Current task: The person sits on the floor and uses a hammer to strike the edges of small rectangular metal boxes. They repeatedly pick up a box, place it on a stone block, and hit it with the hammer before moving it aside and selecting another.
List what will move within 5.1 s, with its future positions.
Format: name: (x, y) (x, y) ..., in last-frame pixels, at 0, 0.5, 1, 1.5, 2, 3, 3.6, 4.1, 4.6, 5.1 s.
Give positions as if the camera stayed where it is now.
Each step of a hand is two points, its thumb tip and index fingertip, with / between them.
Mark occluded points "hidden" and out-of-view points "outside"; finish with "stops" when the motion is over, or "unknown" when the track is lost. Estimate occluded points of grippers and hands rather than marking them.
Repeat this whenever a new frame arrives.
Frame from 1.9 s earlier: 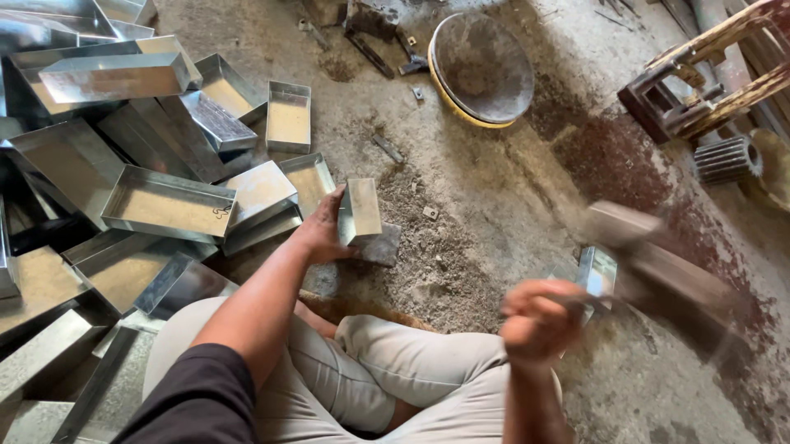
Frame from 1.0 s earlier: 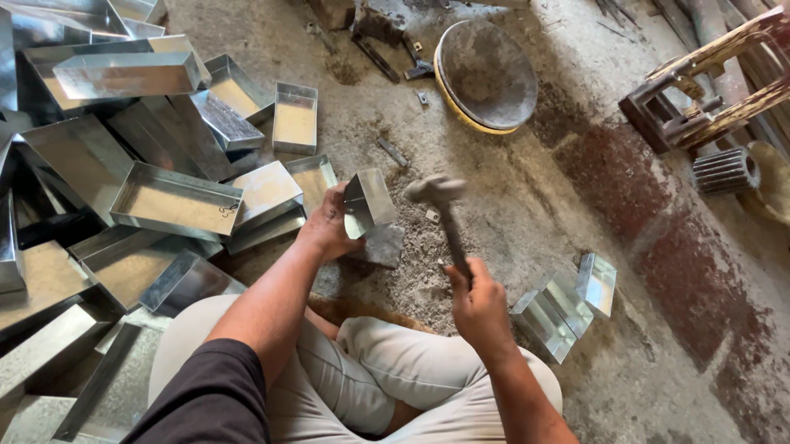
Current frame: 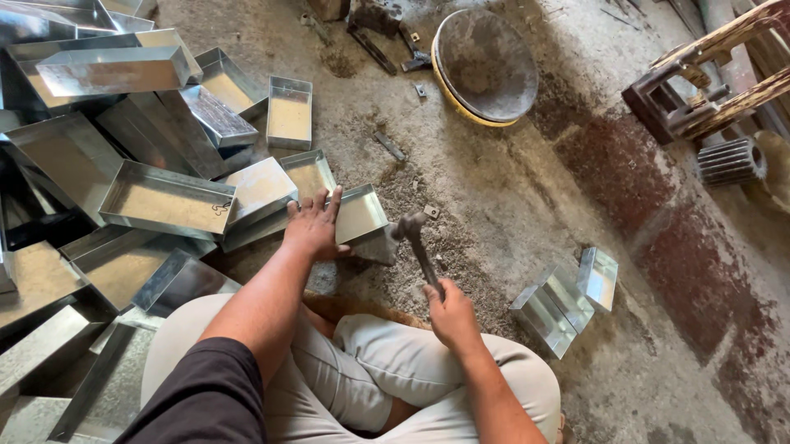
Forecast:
ball-peen hammer: (421, 253) (410, 250) (421, 263) (582, 198) (437, 206) (455, 249) (710, 332) (522, 233) (431, 255) (419, 250)
small rectangular metal box: (349, 217) (352, 236) (352, 251) (391, 232) (391, 232) (351, 241) (354, 235) (357, 236) (349, 235) (343, 230)
left hand: (349, 252)/(339, 184) (344, 263)/(353, 197) (342, 224)/(342, 223) (367, 231)/(369, 205) (362, 226)/(371, 207) (333, 241)/(307, 202) (355, 230)/(363, 225) (358, 231)/(363, 226) (350, 230)/(360, 220) (351, 228)/(358, 219)
right hand: (427, 286)/(431, 291) (417, 279)/(421, 278) (428, 291)/(433, 295) (522, 253)/(524, 240) (445, 255)/(457, 238) (449, 284)/(448, 278) (611, 322)/(617, 297) (502, 281)/(495, 276) (426, 291)/(423, 294) (422, 284)/(425, 282)

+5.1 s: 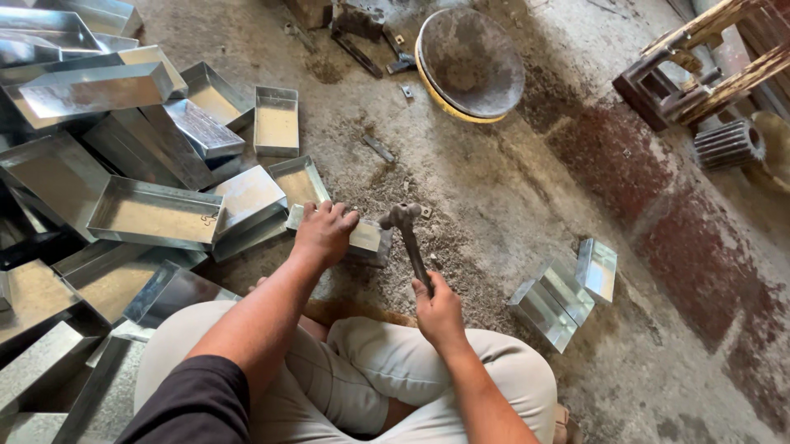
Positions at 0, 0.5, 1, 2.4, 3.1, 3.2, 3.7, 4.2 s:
ball-peen hammer: (412, 247) (421, 251) (433, 252) hidden (395, 285) stops
small rectangular metal box: (339, 232) (339, 236) (348, 235) (386, 259) (537, 220) (564, 213) stops
small metal box with black marking: (156, 213) (156, 213) (156, 213) (156, 213) (156, 213) (156, 213) (162, 207) (329, 195)
left hand: (344, 229)/(351, 220) (342, 227)/(348, 220) (342, 271)/(355, 202) (375, 283)/(394, 212) (357, 245)/(351, 214) (290, 227)/(273, 210) (232, 211)/(228, 203) (296, 220)/(299, 217)
right hand: (416, 280)/(420, 278) (422, 283)/(427, 276) (435, 276)/(438, 270) (376, 295)/(382, 294) (432, 273)/(430, 270) (454, 278)/(448, 276) (366, 264)/(371, 258) (399, 260)/(406, 246)

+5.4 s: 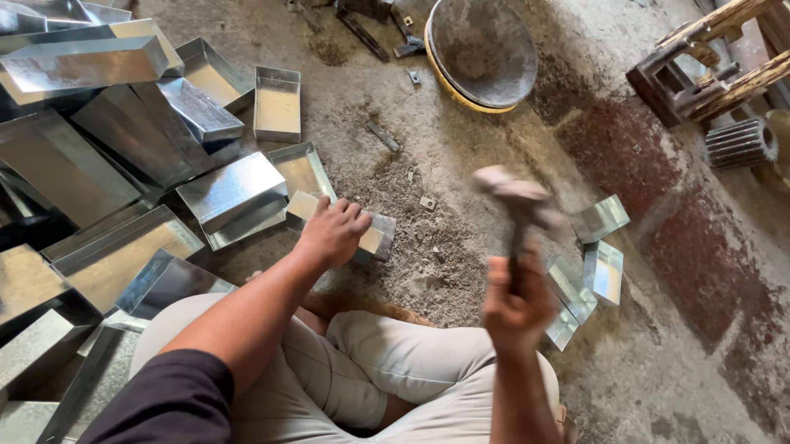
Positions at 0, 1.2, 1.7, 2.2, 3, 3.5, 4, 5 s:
ball-peen hammer: (520, 232) (389, 190) (404, 203) (487, 234) (456, 255) (501, 238) (419, 244) (433, 252)
small metal box with black marking: (336, 226) (378, 216) (383, 225) (342, 218) (351, 235) (352, 229) (332, 238) (367, 198)
left hand: (355, 230)/(363, 222) (355, 219)/(357, 196) (360, 219)/(364, 198) (363, 224)/(370, 217) (351, 272)/(356, 196) (345, 265)/(353, 195) (339, 240)/(319, 203) (361, 235)/(348, 173)
right hand: (501, 261)/(508, 249) (404, 209)/(405, 185) (408, 227)/(414, 200) (465, 253)/(468, 250) (446, 266)/(447, 259) (487, 258)/(489, 256) (430, 257)/(431, 252) (433, 273)/(442, 252)

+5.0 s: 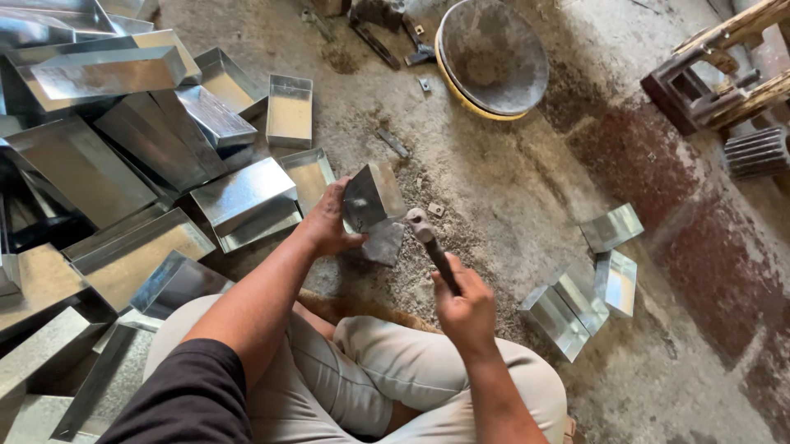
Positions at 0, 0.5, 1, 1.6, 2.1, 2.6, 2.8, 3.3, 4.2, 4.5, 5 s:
ball-peen hammer: (436, 253) (446, 245) (461, 245) (712, 267) (414, 222) (414, 215) (461, 214) (484, 243) (413, 258) (443, 239) (463, 246)
small metal box with black marking: (372, 199) (350, 217) (360, 241) (398, 230) (398, 238) (398, 238) (397, 238) (351, 235) (353, 229) (350, 229) (340, 217)
left hand: (365, 236)/(353, 174) (347, 251)/(338, 190) (350, 233)/(342, 188) (373, 226)/(376, 204) (375, 235)/(378, 207) (376, 231)/(379, 212) (376, 230)/(378, 217) (371, 229)/(377, 196) (366, 221)/(372, 182) (332, 214)/(305, 209) (316, 213)/(314, 207)
right hand: (436, 273)/(445, 252) (442, 267)/(446, 252) (453, 262)/(454, 251) (635, 277)/(626, 274) (436, 244)/(436, 215) (436, 234)/(431, 219) (454, 247)/(455, 235) (473, 270)/(475, 264) (414, 267)/(419, 264) (443, 253)/(450, 250) (460, 273)/(474, 250)

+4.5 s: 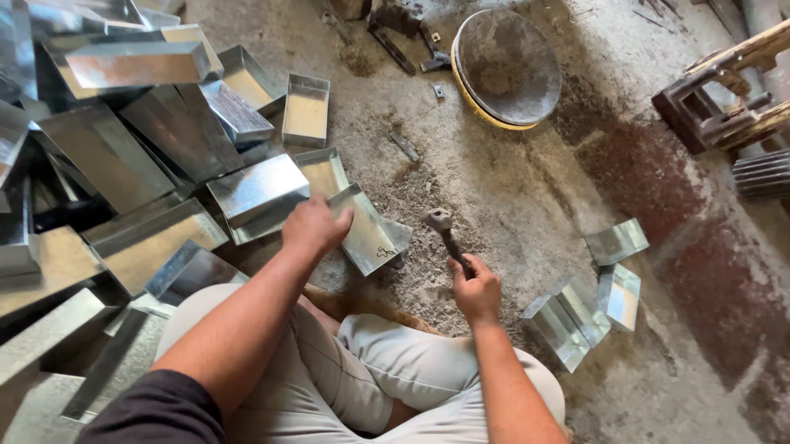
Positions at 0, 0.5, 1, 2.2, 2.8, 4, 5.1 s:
ball-peen hammer: (452, 245) (472, 252) (406, 249) (409, 253) (419, 248) (389, 262) (424, 260)
small metal box with black marking: (362, 229) (352, 218) (364, 219) (363, 226) (356, 230) (359, 212) (364, 226)
left hand: (346, 214)/(320, 207) (329, 212)/(328, 206) (340, 199)/(342, 200) (346, 222)/(342, 211) (332, 222)/(333, 211) (327, 210)/(325, 199) (360, 208)/(370, 200)
right hand: (451, 259)/(458, 257) (468, 278)/(482, 257) (407, 262)/(413, 245) (411, 264)/(417, 253) (418, 262)/(427, 249) (391, 277)/(396, 260) (425, 275)/(429, 266)

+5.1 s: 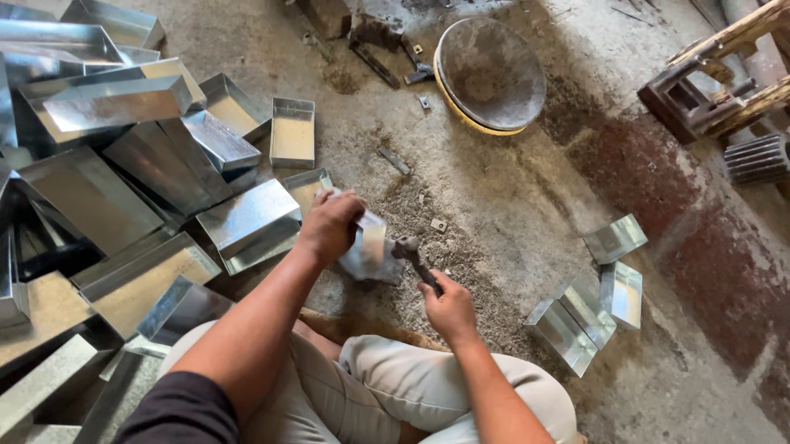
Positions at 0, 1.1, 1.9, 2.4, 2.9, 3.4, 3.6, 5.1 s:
ball-peen hammer: (420, 268) (531, 217) (437, 253) (630, 244) (448, 179) (457, 237) (467, 253) (504, 245)
small metal box with black marking: (358, 237) (359, 230) (354, 235) (393, 235) (398, 243) (391, 246) (360, 250) (352, 253)
left hand: (352, 218)/(362, 210) (380, 225)/(382, 220) (371, 233)/(373, 229) (371, 232)/(371, 212) (375, 234)/(374, 219) (373, 236)/(375, 223) (350, 225)/(354, 223) (366, 252)/(339, 208)
right hand: (422, 283)/(425, 273) (515, 242)/(524, 231) (433, 268)/(439, 256) (570, 255)/(577, 233) (436, 211)/(444, 198) (452, 259)/(459, 246) (459, 271)/(468, 262) (497, 269)/(506, 255)

